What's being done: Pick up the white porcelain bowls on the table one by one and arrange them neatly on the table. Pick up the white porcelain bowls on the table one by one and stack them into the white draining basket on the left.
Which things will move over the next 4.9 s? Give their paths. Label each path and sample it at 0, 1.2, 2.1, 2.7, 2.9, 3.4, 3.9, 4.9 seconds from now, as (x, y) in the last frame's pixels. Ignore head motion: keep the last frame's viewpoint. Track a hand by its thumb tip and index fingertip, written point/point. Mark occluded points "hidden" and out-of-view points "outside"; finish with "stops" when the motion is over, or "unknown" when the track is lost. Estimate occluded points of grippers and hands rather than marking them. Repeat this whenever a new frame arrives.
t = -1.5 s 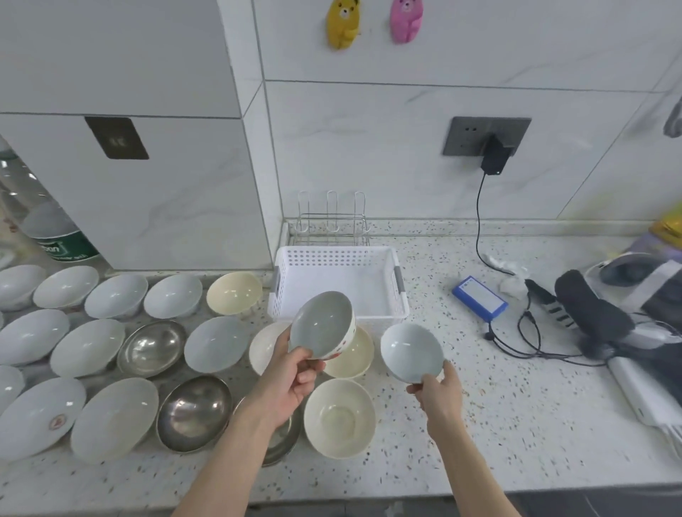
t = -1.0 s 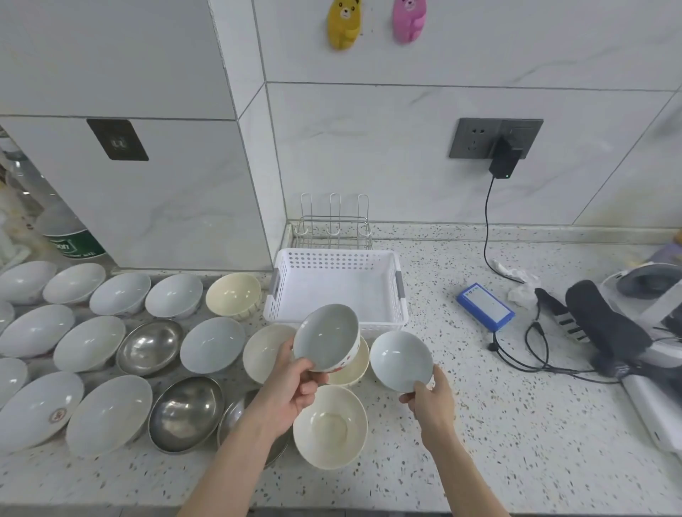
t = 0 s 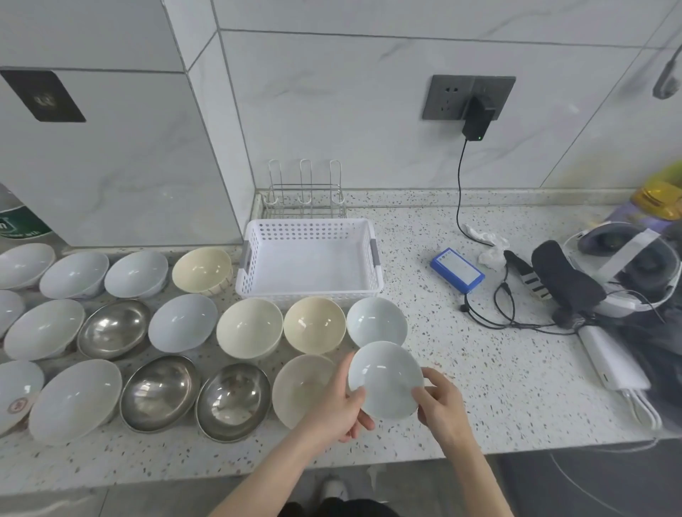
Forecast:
white porcelain bowl with patterned outside: (385, 379) (380, 395) (305, 425) hidden hidden hidden hidden hidden
left hand: (364, 387)/(363, 347) (383, 435)/(362, 360) (27, 396)/(30, 400) outside outside outside outside outside
right hand: (414, 390)/(405, 376) (407, 395)/(406, 383) (142, 367)/(132, 349) outside outside outside outside outside

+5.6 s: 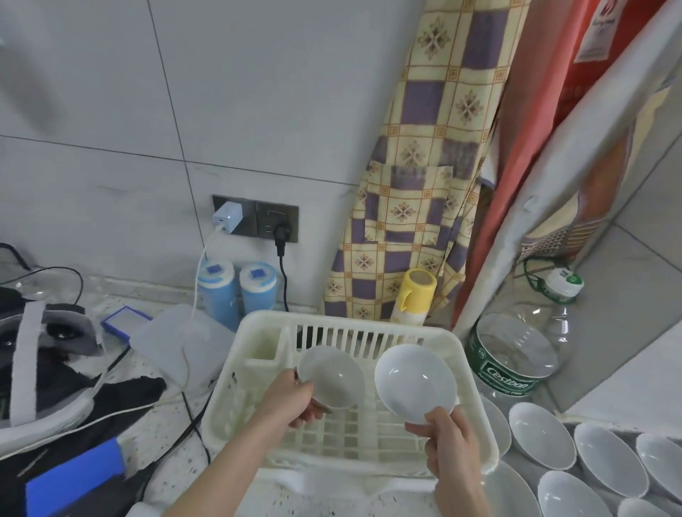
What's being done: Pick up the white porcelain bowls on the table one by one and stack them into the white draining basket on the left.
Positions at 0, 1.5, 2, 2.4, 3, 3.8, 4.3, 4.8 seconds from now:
white porcelain bowl: (330, 378) (317, 374) (313, 375) (313, 376) (316, 383) stops
white porcelain bowl: (416, 384) (321, 363) (319, 367) stops
left hand: (306, 392)/(312, 385) (296, 383)/(302, 383) (295, 395)/(308, 383) (300, 394)/(311, 381) (303, 395)/(305, 391) outside outside outside
right hand: (429, 416)/(425, 408) (340, 378)/(341, 364) (340, 380)/(340, 363) (335, 375)/(333, 381) (402, 410)/(392, 398) outside outside outside

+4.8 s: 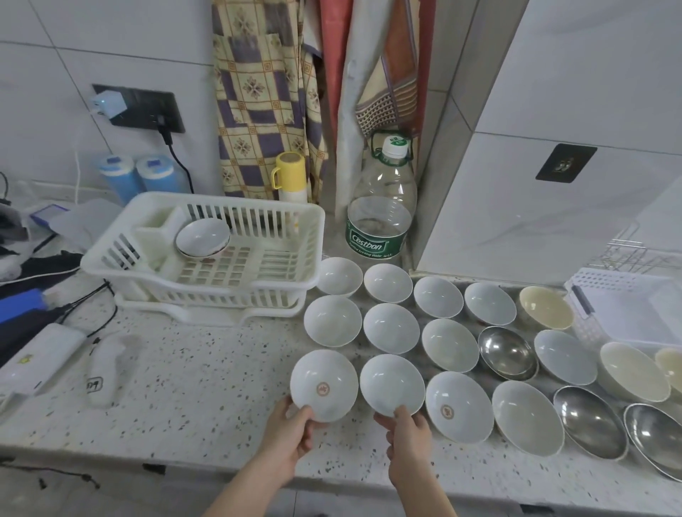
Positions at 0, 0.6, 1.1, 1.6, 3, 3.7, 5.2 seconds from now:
white porcelain bowl with red emblem: (324, 386) (264, 306) (146, 255) (112, 222) (159, 197) (187, 217) (201, 230)
white porcelain bowl: (392, 385) (370, 336) (275, 258) (203, 216) (203, 235) (199, 241) (199, 241)
left hand: (311, 418)/(304, 393) (251, 335)/(253, 316) (133, 282)/(138, 271) (94, 243)/(104, 235) (142, 215)/(152, 208) (163, 228)/(171, 224) (177, 237)/(181, 244)
right hand: (396, 414)/(396, 408) (373, 366)/(370, 357) (282, 283)/(275, 278) (221, 225)/(211, 230) (218, 245)/(222, 245) (205, 221)/(208, 211) (217, 234)/(231, 228)

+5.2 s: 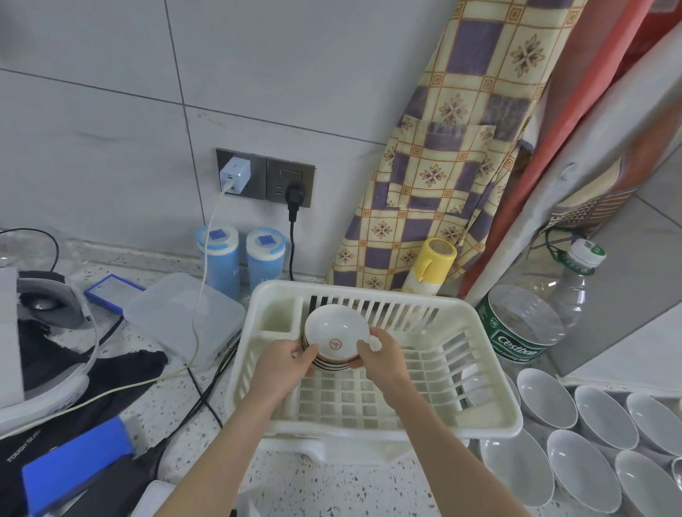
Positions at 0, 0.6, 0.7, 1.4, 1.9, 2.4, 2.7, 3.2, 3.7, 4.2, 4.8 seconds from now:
off-white porcelain bowl: (518, 467) (518, 467) (518, 467) (518, 467) (518, 467) (516, 463) (526, 485) (577, 489) (425, 407) (354, 334) (346, 319)
white porcelain bowl: (584, 470) (584, 470) (584, 470) (584, 470) (584, 470) (581, 469) (591, 478) (632, 455) (502, 380) (416, 348) (394, 347)
left hand: (316, 345)/(318, 354) (313, 345)/(316, 355) (307, 340)/(311, 349) (471, 441)/(481, 467) (511, 484)/(471, 470) (502, 492)/(496, 479) outside/(504, 499) (539, 515)/(540, 497) (393, 442)/(401, 434) (331, 365)/(337, 347) (326, 347)/(332, 334)
right hand: (362, 342)/(368, 329) (360, 343)/(357, 351) (366, 344)/(367, 349) (562, 448)/(549, 440) (595, 501)/(589, 515) (588, 504)/(576, 495) (602, 515)/(590, 506) (624, 497)/(632, 496) (513, 413)/(503, 405) (431, 359)/(428, 358) (417, 367)/(407, 362)

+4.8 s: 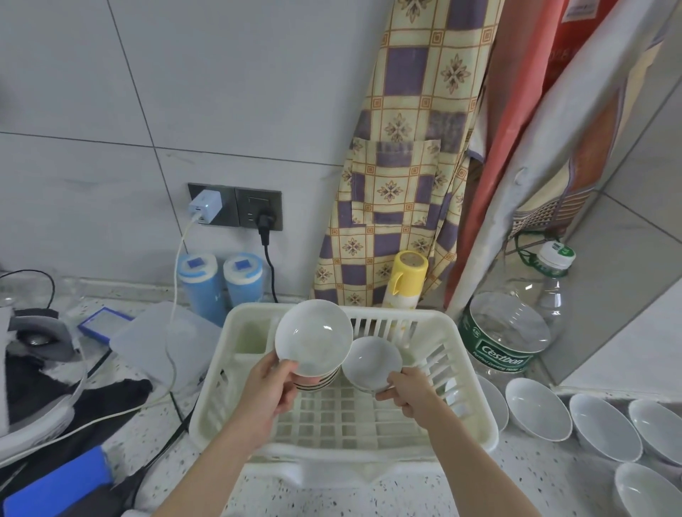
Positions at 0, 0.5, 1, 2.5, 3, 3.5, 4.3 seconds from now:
off-white porcelain bowl: (313, 337) (327, 347) (379, 351) (373, 359) (367, 359) stops
left hand: (294, 367)/(300, 353) (302, 367)/(310, 354) (356, 355)/(353, 350) (363, 384)/(360, 390) (456, 419)/(454, 448) (521, 459)/(532, 472) (478, 432)/(478, 425)
right hand: (396, 383)/(387, 378) (412, 366)/(406, 379) (406, 361)/(396, 350) (397, 370)/(399, 363) (505, 371)/(496, 361) (574, 442)/(565, 443) (550, 436)/(543, 429)

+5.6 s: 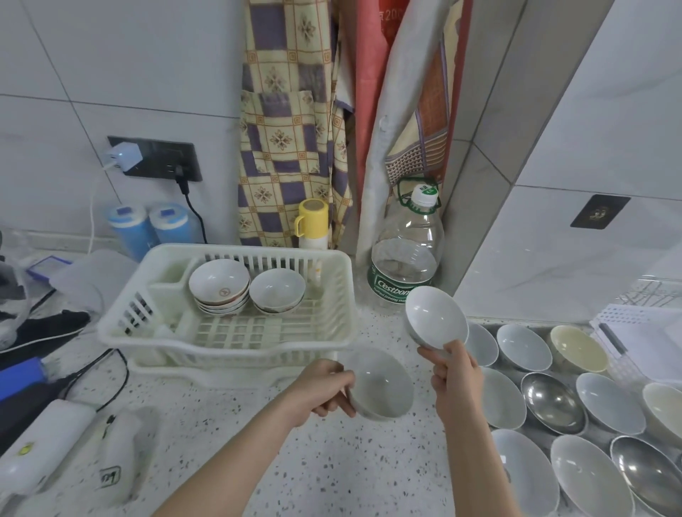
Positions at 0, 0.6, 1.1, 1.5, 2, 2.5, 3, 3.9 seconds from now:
white porcelain bowl: (378, 384) (254, 310) (204, 269) (201, 260) (202, 260) (202, 261) (210, 265) (223, 269)
white porcelain bowl: (436, 319) (346, 287) (287, 284) (279, 273) (282, 277) (274, 287) stops
left hand: (347, 387)/(350, 387) (231, 334)/(241, 323) (194, 299)/(199, 284) (194, 286)/(196, 276) (196, 283)/(198, 274) (196, 283)/(199, 274) (201, 285)/(204, 275) (208, 284)/(215, 280)
right hand: (442, 349)/(438, 343) (357, 315)/(352, 314) (305, 294)/(301, 298) (291, 287)/(291, 285) (297, 294)/(291, 296) (297, 298)/(286, 301) (297, 295)/(293, 300) (304, 284)/(317, 286)

